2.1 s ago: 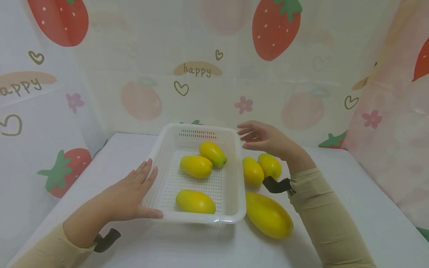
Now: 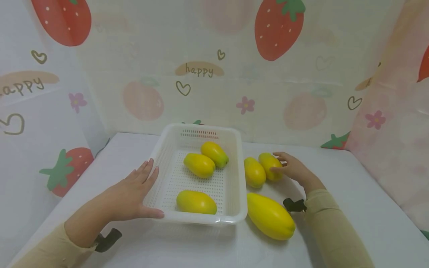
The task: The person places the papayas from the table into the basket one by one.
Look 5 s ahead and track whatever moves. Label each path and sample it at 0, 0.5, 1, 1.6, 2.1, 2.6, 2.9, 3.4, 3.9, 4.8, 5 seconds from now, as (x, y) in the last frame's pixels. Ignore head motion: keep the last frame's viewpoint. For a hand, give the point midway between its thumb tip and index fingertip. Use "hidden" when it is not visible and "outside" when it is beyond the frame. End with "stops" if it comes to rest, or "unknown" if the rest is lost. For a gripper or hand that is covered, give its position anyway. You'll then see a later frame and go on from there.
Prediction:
small yellow papaya: (271, 166) (270, 164) (272, 163) (274, 161) (280, 154) (280, 146) (277, 144) (269, 139) (253, 140) (221, 148) (215, 151)
right hand: (265, 159) (266, 161) (267, 162) (270, 159) (274, 152) (275, 146) (273, 143) (265, 139) (251, 139) (221, 147) (215, 149)

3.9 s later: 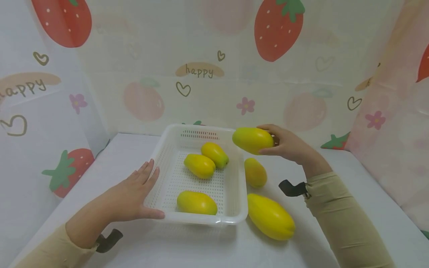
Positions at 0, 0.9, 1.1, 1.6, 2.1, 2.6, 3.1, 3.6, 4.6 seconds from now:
small yellow papaya: (253, 141) (221, 149) (215, 151) (204, 158) (182, 183) stops
right hand: (251, 140) (221, 148) (215, 149) (205, 156) (207, 156) (208, 155) (216, 152) (229, 153) (259, 170)

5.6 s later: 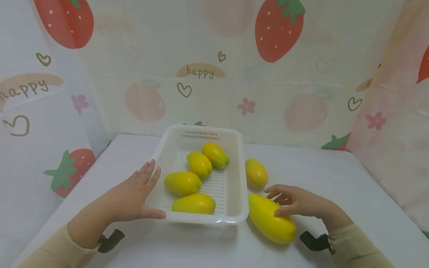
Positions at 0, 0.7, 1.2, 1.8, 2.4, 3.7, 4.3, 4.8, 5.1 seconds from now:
large yellow papaya: (272, 219) (271, 217) (268, 214) (266, 212) (266, 212) (277, 197) (284, 185) (279, 170) (268, 163)
right hand: (263, 198) (263, 205) (268, 204) (265, 200) (266, 200) (279, 188) (286, 178) (282, 165) (272, 159)

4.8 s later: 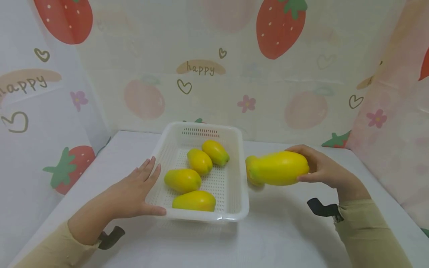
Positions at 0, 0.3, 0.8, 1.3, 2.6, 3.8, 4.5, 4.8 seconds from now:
large yellow papaya: (280, 168) (269, 161) (247, 156) (232, 159) (211, 174) stops
right hand: (282, 163) (272, 157) (252, 152) (236, 154) (235, 150) (253, 154) (251, 159) (249, 163)

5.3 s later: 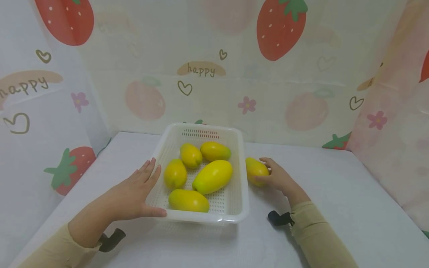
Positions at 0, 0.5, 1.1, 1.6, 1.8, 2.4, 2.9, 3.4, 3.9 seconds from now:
small yellow papaya: (257, 171) (258, 171) (261, 165) (265, 153) (264, 151) (250, 146) (235, 154) (227, 165) (208, 196)
right hand: (251, 166) (254, 166) (259, 161) (261, 151) (260, 149) (247, 145) (234, 152) (227, 162) (229, 162)

